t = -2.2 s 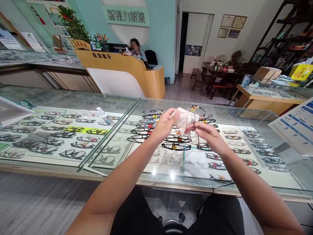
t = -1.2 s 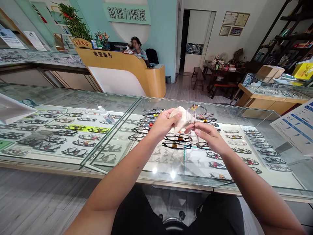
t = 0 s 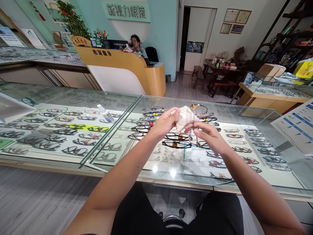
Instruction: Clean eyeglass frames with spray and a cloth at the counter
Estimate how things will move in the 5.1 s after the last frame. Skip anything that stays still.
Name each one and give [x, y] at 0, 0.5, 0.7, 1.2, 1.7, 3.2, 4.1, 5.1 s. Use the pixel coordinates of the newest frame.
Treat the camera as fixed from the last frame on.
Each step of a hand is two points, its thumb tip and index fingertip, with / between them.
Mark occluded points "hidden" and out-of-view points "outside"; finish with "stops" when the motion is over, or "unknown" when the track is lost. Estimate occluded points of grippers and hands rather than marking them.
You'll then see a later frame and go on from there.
cream cleaning cloth: [184, 118] [181, 118] [183, 118] [180, 121] [181, 122] [186, 121] [191, 121] [187, 121]
left hand: [182, 110]/[182, 116] [181, 108]/[176, 116] [183, 109]/[176, 118] [184, 109]/[179, 117] [183, 111]/[178, 117] [190, 116]/[182, 115] [191, 115]/[187, 125] [193, 119]/[189, 120]

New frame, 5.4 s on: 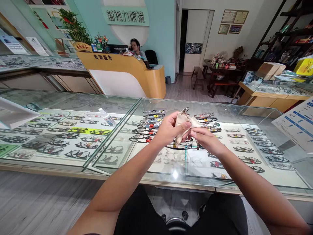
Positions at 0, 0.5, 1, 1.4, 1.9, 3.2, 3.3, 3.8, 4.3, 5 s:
cream cleaning cloth: [185, 124] [186, 124] [187, 121] [188, 121] [185, 126] [193, 133] [194, 133] [193, 135] [190, 137] [191, 138]
clear thin-rimmed eyeglasses with yellow tag: [189, 123] [191, 123] [192, 122] [193, 121] [190, 124] [199, 119] [199, 119] [200, 117] [197, 118] [197, 119]
left hand: [195, 123]/[187, 124] [188, 120]/[186, 123] [191, 121]/[190, 121] [190, 119]/[190, 122] [188, 115]/[186, 125] [200, 134]/[196, 136] [200, 135]/[198, 134] [200, 129]/[197, 133] [195, 123]/[194, 129] [195, 121]/[195, 126]
right hand: [189, 133]/[183, 141] [192, 129]/[187, 138] [193, 127]/[187, 135] [194, 126]/[186, 132] [188, 132]/[184, 142] [198, 122]/[191, 123] [199, 120]/[191, 121] [198, 119]/[189, 118] [195, 123]/[186, 124] [194, 123]/[185, 125]

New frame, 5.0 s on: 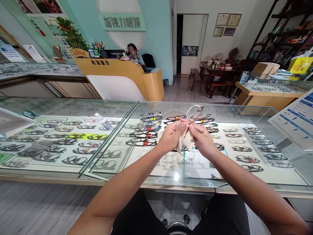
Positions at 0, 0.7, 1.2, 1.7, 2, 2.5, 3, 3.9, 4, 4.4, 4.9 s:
cream cleaning cloth: [186, 140] [184, 139] [182, 128] [135, 110] [131, 116] [124, 126] stops
clear thin-rimmed eyeglasses with yellow tag: [191, 120] [191, 121] [202, 114] [201, 114] [198, 116] [198, 119] [194, 126] [198, 70] [200, 70] [198, 70] [196, 68]
left hand: [188, 123]/[191, 128] [190, 124]/[189, 129] [181, 116]/[181, 125] [130, 105]/[137, 106] [132, 116]/[128, 115] [166, 113]/[160, 100] [190, 131]/[184, 115] [189, 80]/[173, 64] [188, 81]/[175, 64] [184, 78]/[175, 64] [184, 74]/[172, 64]
right hand: [189, 125]/[180, 127] [188, 125]/[180, 125] [200, 115]/[193, 114] [204, 115]/[197, 116] [202, 118]/[196, 122] [202, 119]/[199, 127] [198, 125]/[197, 138] [217, 82]/[225, 70] [218, 81]/[225, 69] [214, 81]/[221, 72] [215, 79]/[218, 67]

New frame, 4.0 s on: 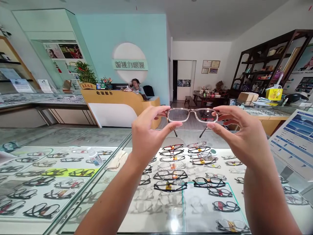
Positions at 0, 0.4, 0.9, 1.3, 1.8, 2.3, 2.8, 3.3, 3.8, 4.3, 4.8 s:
clear thin-rimmed eyeglasses with yellow tag: [192, 114] [190, 112] [189, 110] [189, 110] [190, 111] [190, 112] [187, 108] [189, 110] [188, 110] [186, 109] [185, 108]
left hand: [183, 123]/[172, 110] [180, 119]/[172, 107] [179, 116]/[169, 107] [178, 116]/[170, 107] [178, 116]/[171, 109] [183, 118]/[169, 111] [176, 116]/[165, 104] [178, 119]/[165, 110] [179, 121]/[168, 109] [176, 118]/[165, 105] [176, 117]/[165, 103]
right hand: [208, 123]/[212, 112] [205, 121]/[209, 112] [206, 119]/[206, 109] [206, 119]/[205, 109] [207, 119]/[208, 107] [205, 120]/[205, 108] [203, 118]/[208, 96] [202, 115]/[205, 99] [196, 117]/[199, 103] [197, 117]/[203, 102] [197, 117]/[205, 103]

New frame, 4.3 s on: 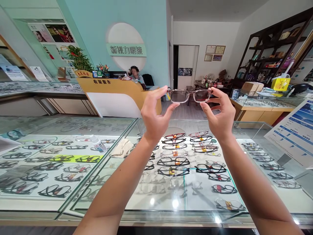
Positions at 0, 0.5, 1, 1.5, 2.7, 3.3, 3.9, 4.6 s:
clear thin-rimmed eyeglasses with yellow tag: [191, 95] [190, 94] [188, 96] [186, 96] [189, 99] [188, 99] [189, 102] [192, 112]
left hand: [180, 105]/[168, 90] [179, 103]/[168, 89] [183, 105]/[165, 93] [184, 106]/[162, 91] [185, 108]/[164, 90] [184, 107]/[168, 92] [184, 107]/[172, 94] [193, 117]/[184, 96]
right hand: [202, 104]/[209, 88] [203, 104]/[213, 88] [201, 104]/[207, 88] [200, 106]/[207, 91] [216, 98]/[211, 93] [215, 96]/[209, 96] [210, 102]/[204, 100] [194, 112]/[193, 115]

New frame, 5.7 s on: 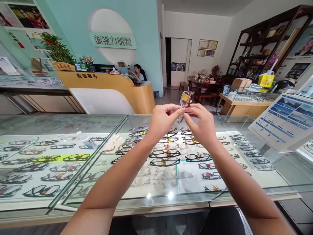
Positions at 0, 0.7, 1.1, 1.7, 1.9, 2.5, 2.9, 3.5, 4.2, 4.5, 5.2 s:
clear thin-rimmed eyeglasses with yellow tag: [185, 104] [214, 145] [211, 149] [210, 148] [210, 148] [210, 148] [210, 148] hidden hidden hidden hidden
dark-rimmed eyeglasses with yellow tag: hidden [195, 131] [195, 131] [195, 131] [195, 131] [199, 134] [178, 128] [174, 136] [173, 136] [173, 135] [172, 134]
left hand: [187, 109]/[184, 112] [200, 143]/[197, 147] [199, 147]/[197, 150] [195, 140]/[194, 141] [194, 140]/[193, 141] [196, 135]/[196, 137] [179, 129]/[177, 130] [173, 139]/[173, 139] [174, 138]/[174, 139] [174, 138]/[173, 138] [171, 135]/[171, 135]
right hand: [184, 115]/[180, 114] [215, 121]/[216, 122] [214, 128]/[211, 123] [212, 128]/[210, 124] [212, 129]/[209, 124] [214, 127]/[212, 122] [203, 129]/[202, 126] [177, 138]/[180, 137] [178, 139]/[179, 138] [175, 142]/[177, 143] [176, 142]/[177, 140]

